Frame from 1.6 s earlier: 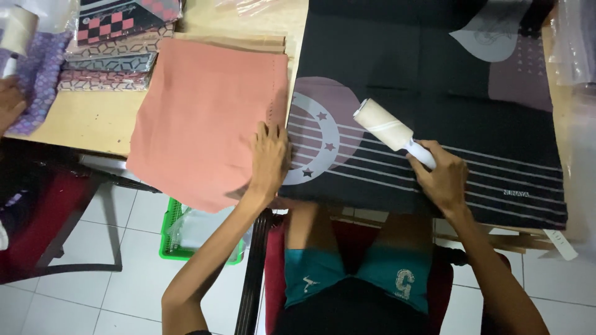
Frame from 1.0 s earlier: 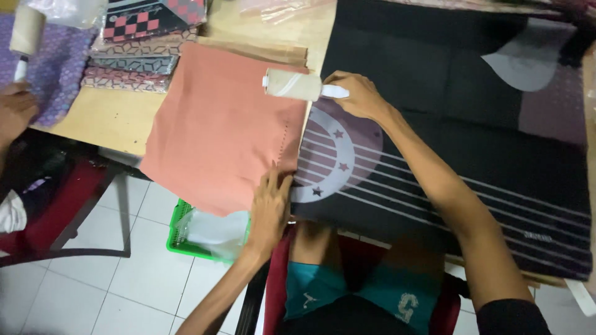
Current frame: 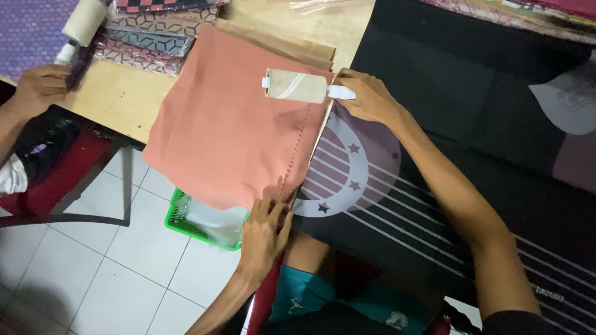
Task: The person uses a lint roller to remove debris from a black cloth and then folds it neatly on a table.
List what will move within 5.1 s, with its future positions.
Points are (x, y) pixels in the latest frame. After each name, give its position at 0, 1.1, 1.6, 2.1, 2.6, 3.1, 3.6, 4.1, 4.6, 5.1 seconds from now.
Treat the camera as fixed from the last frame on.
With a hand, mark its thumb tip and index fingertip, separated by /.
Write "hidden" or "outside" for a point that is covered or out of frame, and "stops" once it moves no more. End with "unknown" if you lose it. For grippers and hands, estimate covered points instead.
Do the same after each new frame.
white lint roller: (305, 87) (320, 78) (372, 234) (442, 260) (426, 258) (580, 319) outside (440, 166) (353, 136) (308, 243)
left hand: (292, 213)/(285, 215) (315, 211)/(315, 192) (340, 193)/(345, 163) (348, 199)/(349, 164) (378, 216)/(381, 176) (394, 237)/(401, 194) (393, 237)/(402, 195) (356, 122)/(362, 103) (359, 106)/(376, 96) (350, 106)/(373, 97)
right hand: (333, 95)/(331, 93) (347, 105)/(348, 98) (357, 278)/(351, 269) (425, 304)/(441, 294) (417, 310)/(434, 296) outside outside (452, 223)/(456, 199) (383, 164)/(382, 151) (351, 259)/(346, 245)

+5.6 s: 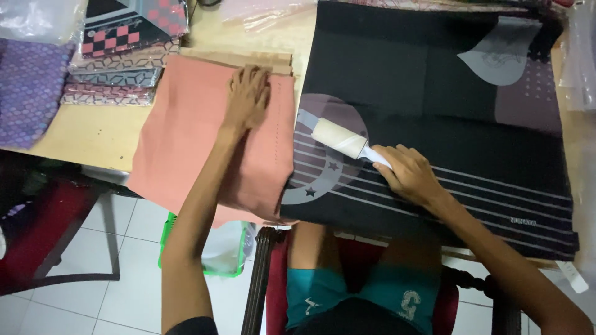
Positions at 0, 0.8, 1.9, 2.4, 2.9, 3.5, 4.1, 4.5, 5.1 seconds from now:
white lint roller: (346, 142) (349, 143) (327, 114) (324, 124) (311, 201) (321, 249) (400, 221) (496, 248) (501, 236)
left hand: (268, 88)/(267, 71) (264, 90)/(252, 51) (282, 194)/(281, 174) (267, 194)/(272, 175) (271, 170)/(278, 146) (332, 152)/(334, 125) (349, 186)/(349, 148) (352, 186)/(352, 147) (420, 230)/(429, 185)
right hand: (375, 166)/(370, 152) (376, 166)/(372, 153) (354, 128)/(354, 120) (353, 140)/(355, 134) (348, 210)/(338, 200) (369, 292)/(355, 261) (398, 269)/(398, 247) (487, 296)/(481, 275) (497, 283)/(506, 266)

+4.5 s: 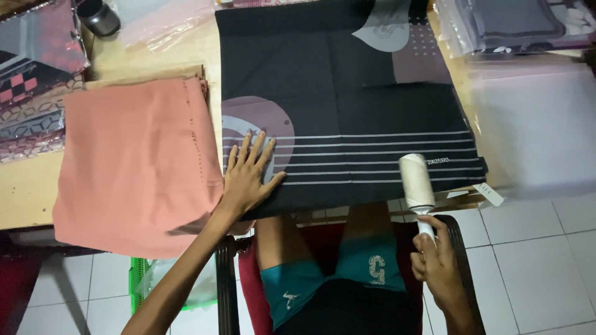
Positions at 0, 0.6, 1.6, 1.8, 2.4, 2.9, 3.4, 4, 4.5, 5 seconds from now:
white lint roller: (418, 191) (423, 180) (528, 147) (503, 136) (499, 133) (507, 131) (496, 131) (498, 132) (475, 149) (478, 169)
black patterned cloth: (343, 104) (343, 104) (343, 104) (343, 104) (338, 94) (337, 94) (332, 94) (329, 96) (335, 102) (335, 102)
left hand: (285, 173)/(274, 138) (352, 195)/(349, 152) (398, 103)/(419, 81) (429, 78)/(447, 63) (438, 45)/(436, 48) (447, 37)/(439, 46) (445, 39)/(438, 45) (448, 37)/(441, 43) (434, 103)/(446, 68) (432, 123)/(444, 88)
right hand: (421, 234)/(414, 218) (430, 221)/(434, 204) (493, 179)/(507, 180) (480, 167)/(499, 168) (479, 166)/(496, 166) (485, 163)/(501, 164) (483, 164)/(495, 164) (487, 164)/(497, 165) (469, 183)/(471, 186) (472, 204)/(473, 202)

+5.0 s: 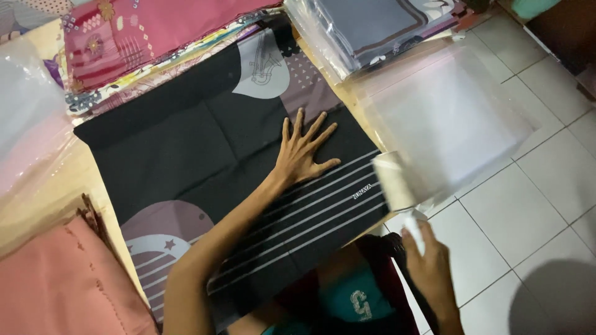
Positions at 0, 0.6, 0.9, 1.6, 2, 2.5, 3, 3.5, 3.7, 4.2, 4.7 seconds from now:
white lint roller: (398, 192) (406, 190) (391, 195) (348, 82) (344, 108) (354, 115) (376, 126) (405, 175) (396, 183) (413, 188) (433, 198)
black patterned cloth: (242, 166) (242, 166) (242, 166) (252, 166) (252, 170) (252, 178) (258, 219) (278, 240) (272, 234) (266, 208) (281, 210)
left hand: (338, 162)/(335, 123) (332, 239)/(324, 193) (332, 239)/(324, 194) (160, 247)/(120, 250) (170, 263)/(142, 270) (164, 313)/(151, 313) outside outside outside outside outside
right hand: (403, 233)/(406, 224) (417, 228)/(415, 225) (405, 230)/(403, 223) (362, 113)/(367, 118) (366, 136)/(375, 128) (370, 144)/(380, 135) (395, 164)/(398, 159) (417, 211)/(426, 211) (408, 214)/(412, 205) (408, 214)/(415, 214) (418, 222)/(430, 232)

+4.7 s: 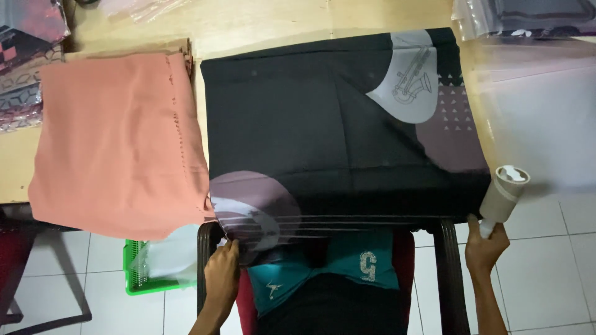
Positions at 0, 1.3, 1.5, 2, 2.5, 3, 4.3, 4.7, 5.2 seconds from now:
white lint roller: (501, 199) (459, 7) (449, 11) outside (579, 16) outside (514, 3) (483, 4) (454, 5)
black patterned cloth: (343, 144) (348, 128) (346, 127) (352, 120) (388, 168) (358, 172) (348, 141) (363, 138) (358, 138)
left hand: (231, 257)/(237, 247) (219, 83)/(216, 72) (216, 73)/(213, 68) (203, 60)/(211, 58) (126, 212)/(136, 205) (157, 119)/(164, 120) (206, 78)/(195, 90) (179, 86)/(185, 103) (171, 57)/(170, 86)
right hand: (471, 216)/(478, 231) (461, 44)/(464, 52) (455, 46)/(460, 50) (500, 9)/(494, 13) unknown

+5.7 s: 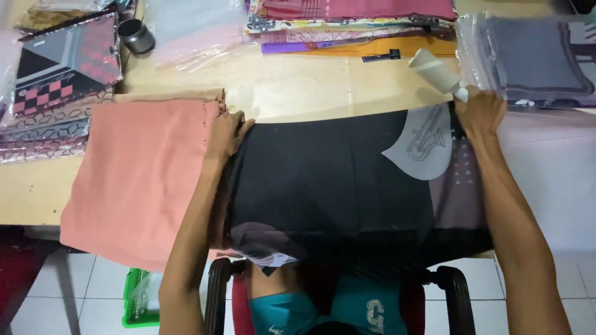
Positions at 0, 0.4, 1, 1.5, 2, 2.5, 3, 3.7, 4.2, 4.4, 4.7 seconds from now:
white lint roller: (438, 74) (431, 84) (424, 151) (425, 161) (307, 117) stops
left hand: (254, 118)/(240, 128) (251, 116)/(241, 115) (300, 166)/(288, 139) (247, 233)/(221, 215) (244, 238)/(232, 221) (212, 239)/(209, 224) (214, 238)/(205, 239) (264, 263)/(237, 243) (265, 246)/(262, 237) stops
right hand: (459, 96)/(464, 98) (454, 99)/(464, 100) (430, 195)/(431, 192) (429, 198)/(434, 187) (327, 136)/(329, 125) (328, 135)/(330, 123) (326, 134)/(330, 122) (325, 133)/(330, 122) (327, 132)/(330, 122) (328, 132)/(330, 124) (329, 131)/(330, 128)

